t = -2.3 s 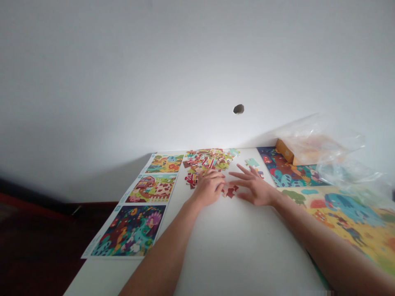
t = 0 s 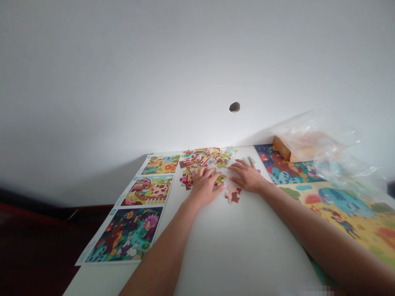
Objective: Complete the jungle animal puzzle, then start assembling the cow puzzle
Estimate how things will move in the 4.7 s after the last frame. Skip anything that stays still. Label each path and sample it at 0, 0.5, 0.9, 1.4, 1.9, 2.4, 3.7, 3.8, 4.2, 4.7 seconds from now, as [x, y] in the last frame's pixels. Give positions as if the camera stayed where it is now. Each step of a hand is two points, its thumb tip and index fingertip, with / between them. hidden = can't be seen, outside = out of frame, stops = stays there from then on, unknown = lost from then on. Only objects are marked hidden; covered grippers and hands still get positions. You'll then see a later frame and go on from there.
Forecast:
green and pink puzzle piece: hidden hidden [230, 172] [233, 183] [233, 192] stops
pink, brown and yellow puzzle piece: hidden hidden hidden [226, 173] [227, 180] [225, 185] [218, 204] stops
lime green puzzle piece with brown edge: hidden hidden hidden hidden hidden hidden [216, 176] [220, 178] [221, 174] [228, 168]
left hand: [223, 185]/[222, 175] [217, 180]/[219, 174] [213, 179]/[219, 173] [223, 187]/[228, 185] [223, 187]/[227, 184] [225, 190]/[228, 181] [215, 180]/[213, 174] [219, 183]/[222, 176] [206, 179]/[208, 170] [198, 182]/[206, 177]
right hand: [231, 178]/[226, 169] [230, 181]/[223, 169] [235, 177]/[227, 171] [239, 177]/[227, 164] [240, 178]/[228, 168] [236, 182]/[228, 178] [233, 184]/[230, 182] [234, 185]/[228, 181] [231, 183]/[225, 176] [233, 176]/[230, 169]

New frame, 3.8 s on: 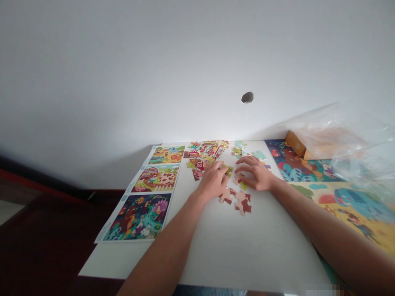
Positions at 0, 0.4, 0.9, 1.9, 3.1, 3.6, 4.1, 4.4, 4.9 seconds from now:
lime green puzzle piece with brown edge: [228, 171] [229, 167] [236, 161] [238, 165] [241, 177] stops
green patterned puzzle piece: hidden hidden hidden hidden [235, 155] [236, 160] [242, 159] [245, 159] [239, 166]
left hand: [226, 176]/[230, 169] [214, 171]/[216, 163] [206, 173]/[214, 169] [213, 171]/[221, 169] [218, 170]/[220, 165] [220, 174]/[228, 170] [219, 172]/[224, 167] [215, 171]/[220, 163] [214, 170]/[218, 162]
right hand: [241, 178]/[236, 174] [239, 177]/[233, 169] [241, 170]/[238, 162] [242, 170]/[240, 169] [240, 172]/[236, 164] [246, 167]/[242, 161] [253, 162]/[246, 160] [257, 161]/[248, 158] [243, 168]/[241, 169]

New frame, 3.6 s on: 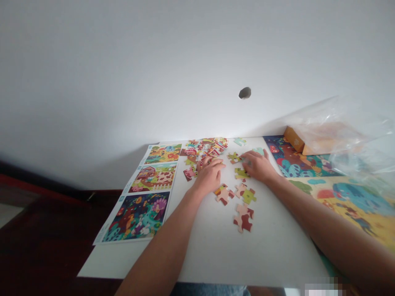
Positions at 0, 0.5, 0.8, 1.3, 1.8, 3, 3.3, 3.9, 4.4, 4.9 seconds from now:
green patterned puzzle piece: [235, 157] [240, 156] [243, 156] [238, 163] [237, 165] [239, 150] stops
yellow and pink puzzle piece: [218, 164] [217, 163] [216, 163] [216, 164] [217, 161] [233, 160] stops
brown-spotted puzzle piece with green edge: hidden hidden hidden hidden hidden hidden [211, 160] [214, 161] [220, 162] [230, 168]
left hand: [218, 172]/[227, 168] [217, 169]/[222, 164] [213, 168]/[218, 161] [213, 168]/[217, 160] [212, 166]/[218, 154] [208, 165]/[203, 157] [207, 165]/[206, 158] [210, 167]/[213, 160] [218, 167]/[221, 158] [226, 171]/[229, 166]
right hand: [245, 163]/[240, 158] [251, 159]/[244, 157] [256, 158]/[247, 155] [242, 165]/[240, 166] [250, 165]/[240, 162] [238, 169]/[234, 161] [263, 158]/[257, 148] [254, 162]/[244, 155] [249, 174]/[236, 172] [247, 172]/[232, 167]

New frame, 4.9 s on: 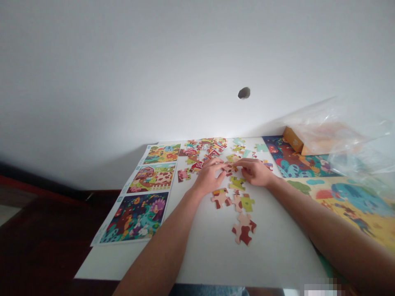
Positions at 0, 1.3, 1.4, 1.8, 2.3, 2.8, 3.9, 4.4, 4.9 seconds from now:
lime green puzzle piece with brown edge: [237, 183] [237, 183] [237, 183] [237, 183] [237, 183] [237, 183] [235, 192] hidden hidden
brown-spotted puzzle piece with green edge: [229, 169] [223, 195] stops
pale pink puzzle piece with brown spots: hidden [217, 144] [218, 144] [222, 148] [224, 166] [217, 182] [226, 211] stops
left hand: [225, 172]/[229, 167] [212, 167]/[205, 155] [212, 166]/[205, 156] [211, 167]/[203, 157] [210, 166]/[206, 158] [211, 165]/[211, 158] [208, 166]/[211, 160] [206, 164]/[205, 159] [217, 170]/[222, 164]
right hand: [246, 172]/[231, 167] [224, 148]/[218, 138] [223, 146]/[221, 140] [227, 154]/[228, 147] [230, 165]/[238, 171] [229, 182]/[227, 176] [232, 196]/[226, 195] [229, 195]/[224, 192] [235, 186]/[226, 186]

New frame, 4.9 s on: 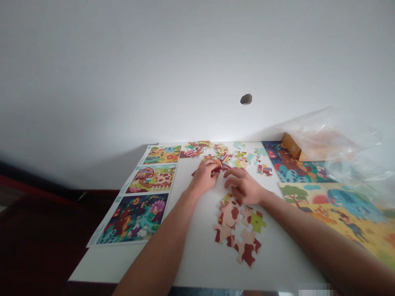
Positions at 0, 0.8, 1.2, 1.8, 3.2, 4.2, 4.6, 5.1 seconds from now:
left hand: [217, 172]/[222, 167] [212, 169]/[219, 167] [206, 168]/[211, 162] [221, 176]/[223, 164] [202, 166]/[200, 156] [222, 179]/[225, 168] [213, 169]/[214, 163] [216, 168]/[212, 158]
right hand: [235, 189]/[226, 189] [230, 181]/[225, 172] [230, 186]/[222, 176] [232, 181]/[225, 167] [228, 181]/[224, 174] [231, 176]/[229, 168] [233, 175]/[230, 168] [230, 179]/[226, 170]

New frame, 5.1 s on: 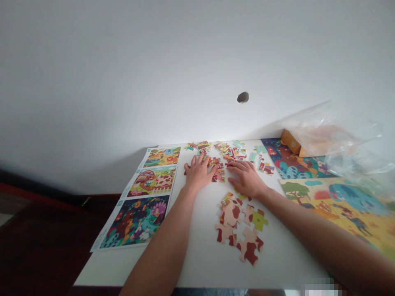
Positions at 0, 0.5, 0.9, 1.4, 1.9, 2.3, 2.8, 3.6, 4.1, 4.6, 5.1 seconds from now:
red and white barn puzzle piece: [218, 174] [218, 174] [218, 174] [218, 174] [223, 172] [228, 170] [229, 168] [231, 164] [229, 169] stops
teal puzzle piece: hidden hidden hidden hidden hidden hidden hidden hidden [206, 160] [226, 190] [226, 192]
left hand: [216, 168]/[212, 158] [213, 166]/[209, 156] [208, 165]/[204, 154] [202, 165]/[204, 158] [201, 168]/[208, 156] [211, 168]/[215, 158] [213, 167]/[212, 157] [210, 166]/[212, 162] [203, 159]/[206, 156] [214, 167]/[217, 173] [208, 169]/[216, 169]
right hand: [230, 179]/[226, 169] [230, 178]/[226, 169] [231, 178]/[227, 169] [231, 178]/[226, 169] [228, 178]/[224, 171] [227, 178]/[224, 169] [228, 178]/[225, 169] [233, 171]/[233, 165] [235, 170]/[236, 163] [236, 170]/[237, 166] [225, 200]/[222, 183]

